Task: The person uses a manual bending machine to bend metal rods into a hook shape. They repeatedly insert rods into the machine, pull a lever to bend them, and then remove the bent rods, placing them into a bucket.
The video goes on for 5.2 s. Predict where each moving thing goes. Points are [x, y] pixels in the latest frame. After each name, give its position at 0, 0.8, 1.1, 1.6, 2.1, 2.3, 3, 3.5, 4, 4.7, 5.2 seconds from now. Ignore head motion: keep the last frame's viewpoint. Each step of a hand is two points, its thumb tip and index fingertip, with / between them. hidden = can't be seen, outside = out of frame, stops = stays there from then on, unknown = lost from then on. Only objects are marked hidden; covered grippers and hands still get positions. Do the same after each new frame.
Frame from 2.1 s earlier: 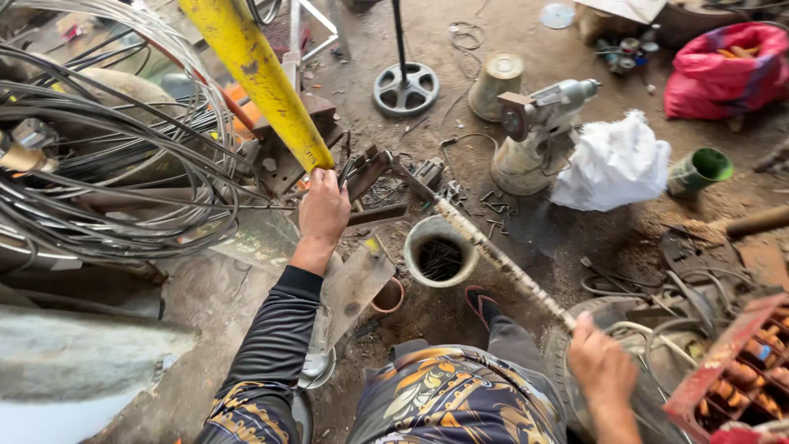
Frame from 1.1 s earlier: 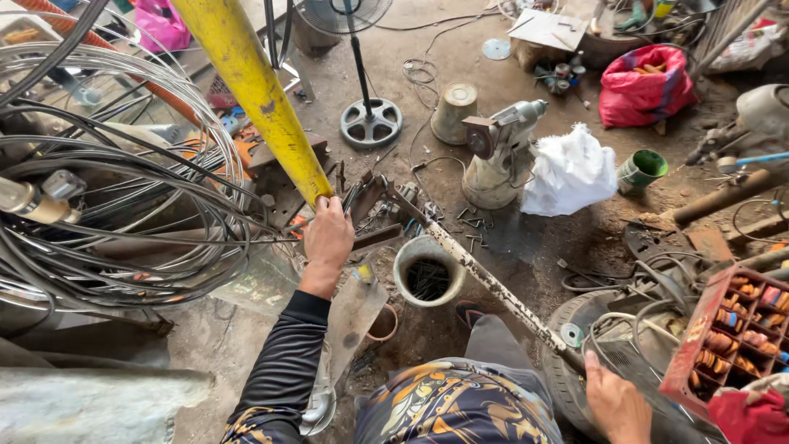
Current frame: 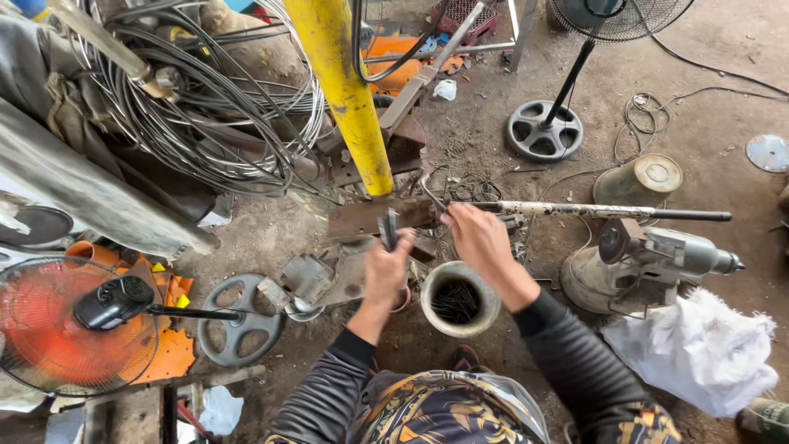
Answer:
long lever handle with chipped white paint: [592, 211] [592, 211] [586, 225] [598, 281] [505, 363] [513, 368] [476, 383] [473, 379] [477, 371] [565, 275] [555, 254]
bundle of short metal rods: [390, 231] [419, 206] [421, 208] [421, 198] [358, 191] [337, 190] [414, 224] [424, 215] [425, 220] [418, 221] [464, 261]
short steel hook rod: [432, 194] [457, 209] [460, 212] [466, 222] [435, 243] [435, 243] [430, 242] [432, 229] [446, 226] [474, 219] [522, 250]
left hand: [411, 235]/[414, 232] [427, 214]/[420, 196] [427, 219]/[423, 202] [425, 209]/[422, 198] [370, 192]/[373, 209] [360, 187]/[359, 199] [423, 238]/[420, 247] [432, 234]/[430, 239] [437, 238]/[433, 242] [433, 239]/[437, 245] [482, 285]/[481, 293]
right hand: [447, 224]/[452, 224] [523, 196]/[524, 193] [628, 209]/[632, 221] [666, 297]/[667, 314] outside outside outside outside outside [669, 300]/[673, 316] [649, 262]/[653, 279]

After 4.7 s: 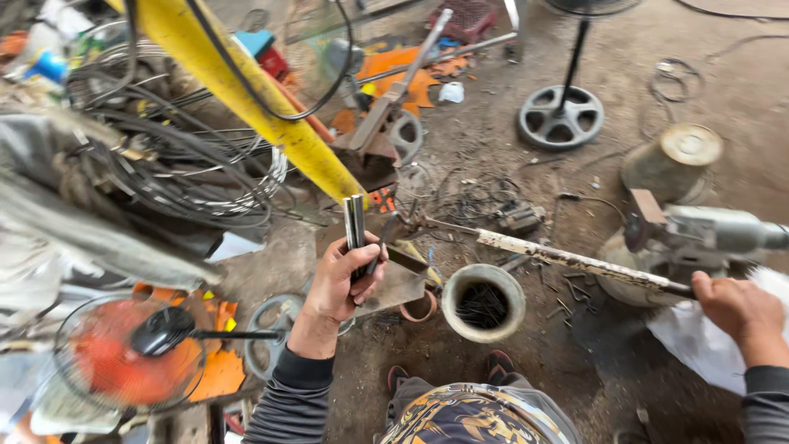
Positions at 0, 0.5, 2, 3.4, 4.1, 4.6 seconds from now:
long lever handle with chipped white paint: [573, 260] [559, 239] [570, 230] [570, 180] [590, 190] [591, 206]
bundle of short metal rods: [355, 232] [408, 265] [366, 218] hidden hidden hidden
short steel hook rod: [390, 226] [449, 250] hidden hidden hidden hidden
left hand: [372, 248]/[379, 253] [426, 288]/[432, 295] [366, 225]/[358, 219] [372, 232]/[362, 225] unknown
right hand: [696, 277]/[707, 294] [668, 235]/[679, 254] [679, 215]/[688, 234] [640, 146]/[644, 159] [679, 161]/[672, 167] [699, 190]/[696, 205]

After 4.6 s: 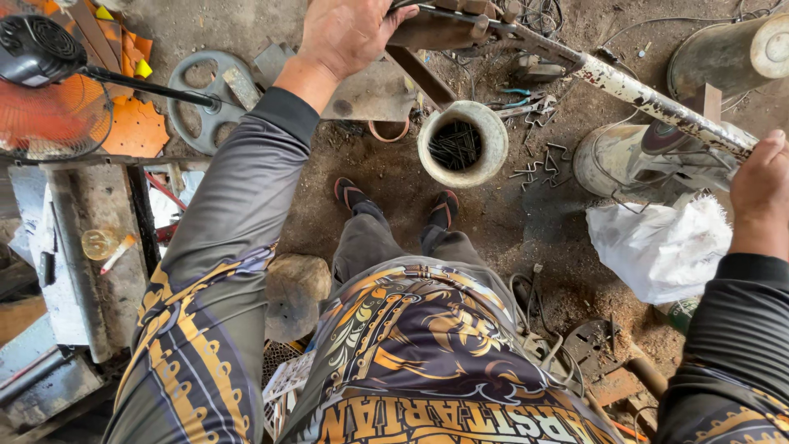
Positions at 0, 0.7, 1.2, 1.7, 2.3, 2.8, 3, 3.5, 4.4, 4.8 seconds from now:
long lever handle with chipped white paint: [660, 107] [638, 166] [529, 245] [542, 261] [495, 260] [469, 254] [463, 253] [549, 252] [711, 87] [711, 87]
bundle of short metal rods: hidden outside outside outside [490, 11] [469, 17] [463, 14] [458, 4] [453, 25] [489, 47]
short steel hook rod: hidden [490, 11] hidden hidden [512, 44] [493, 50] [491, 43] [499, 25] [506, 53] [565, 71]
right hand: [780, 137]/[754, 149] [723, 248]/[709, 259] [525, 351]/[508, 357] [507, 397]/[495, 403] [455, 387]/[437, 393] [431, 378]/[414, 382] [424, 380]/[408, 382] [557, 357]/[552, 374] [529, 72]/[527, 66] [640, 60]/[641, 72]

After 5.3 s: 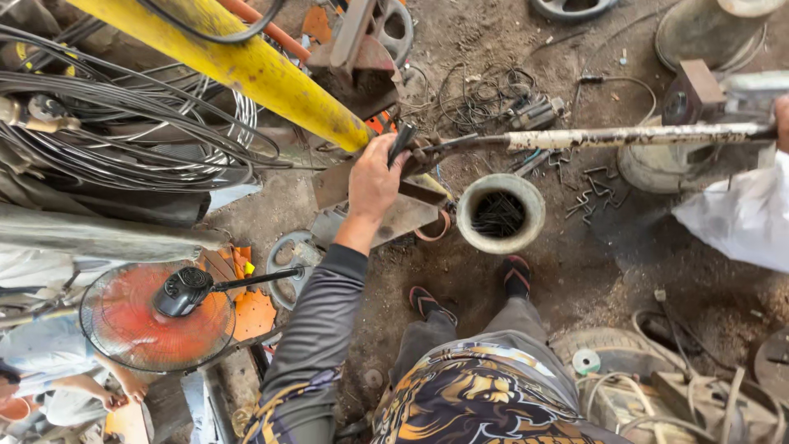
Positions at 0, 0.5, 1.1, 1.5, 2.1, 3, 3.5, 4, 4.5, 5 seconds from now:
long lever handle with chipped white paint: hidden hidden [534, 296] [523, 298] [514, 315] [572, 242] [616, 160] [601, 160] [599, 165] [606, 199]
bundle of short metal rods: [399, 144] [383, 132] [335, 146] [267, 147] [395, 168] [345, 169] [287, 209] [352, 202] [401, 183] [390, 184]
short steel hook rod: [446, 143] [430, 167] [401, 188] [401, 188] [410, 185] [362, 186] [338, 190] [386, 183] [415, 176] [404, 179]
left hand: [406, 154]/[397, 137] [390, 145]/[382, 131] [346, 156]/[354, 144] [284, 147]/[301, 166] [411, 178]/[419, 189] [361, 188]/[372, 195] [309, 221]/[319, 241] [375, 210]/[385, 220] [422, 189]/[428, 198] [410, 188]/[415, 197]

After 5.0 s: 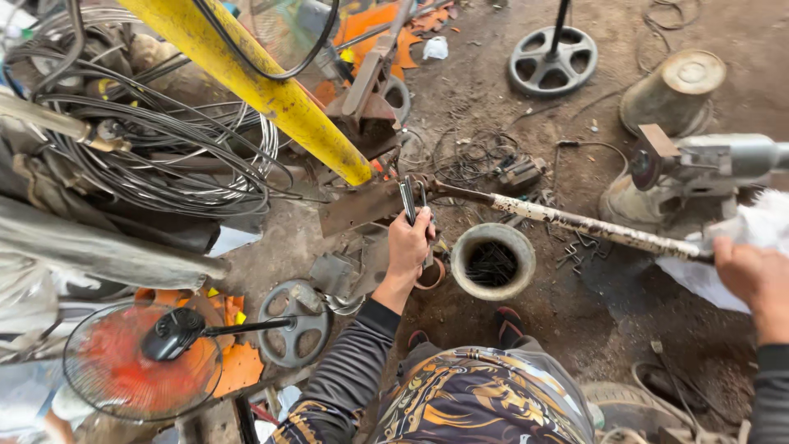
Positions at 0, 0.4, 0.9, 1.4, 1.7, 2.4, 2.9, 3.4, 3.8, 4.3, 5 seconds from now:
long lever handle with chipped white paint: [594, 227] [569, 306] [521, 331] [515, 336] [542, 318] [601, 173] [582, 177] [590, 155] [574, 135] [574, 131] [602, 166]
bundle of short metal rods: [408, 202] [418, 201] [416, 190] [416, 191] [414, 198] [492, 278] [495, 250] [402, 189] [368, 220] [375, 215] [379, 211]
left hand: [426, 206]/[430, 214] [432, 207]/[435, 217] [434, 199]/[434, 208] [433, 200]/[433, 209] [425, 206]/[427, 215] [493, 296]/[490, 304] [501, 262]/[492, 254] [406, 191]/[400, 182] [382, 218]/[372, 206] [385, 219]/[378, 209] [382, 218]/[379, 207]
right hand: [713, 239]/[725, 254] [658, 382]/[659, 404] outside outside [625, 417]/[621, 435] [731, 165]/[728, 173] [717, 147]/[710, 156] [634, 119]/[627, 132] [610, 92]/[606, 111] [608, 90]/[613, 112] [645, 136]/[650, 161]

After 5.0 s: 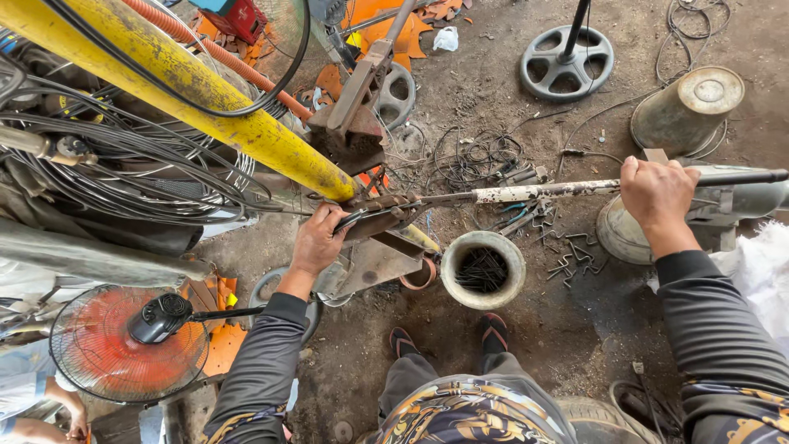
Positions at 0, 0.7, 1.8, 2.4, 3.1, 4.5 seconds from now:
long lever handle with chipped white paint: [586, 186] [586, 201] [591, 192] [598, 222] [510, 353] [477, 348]
bundle of short metal rods: [348, 221] [346, 220] [346, 216] [342, 211] [358, 193] [360, 203]
left hand: [350, 227]/[347, 217] [351, 224]/[346, 215] [351, 222]/[346, 210] [345, 215]/[338, 208] [357, 204]/[349, 193] [355, 215]/[350, 202]
right hand: [632, 161]/[636, 185] [647, 179]/[656, 203] [690, 164]/[705, 191] [713, 219]/[719, 235] outside outside

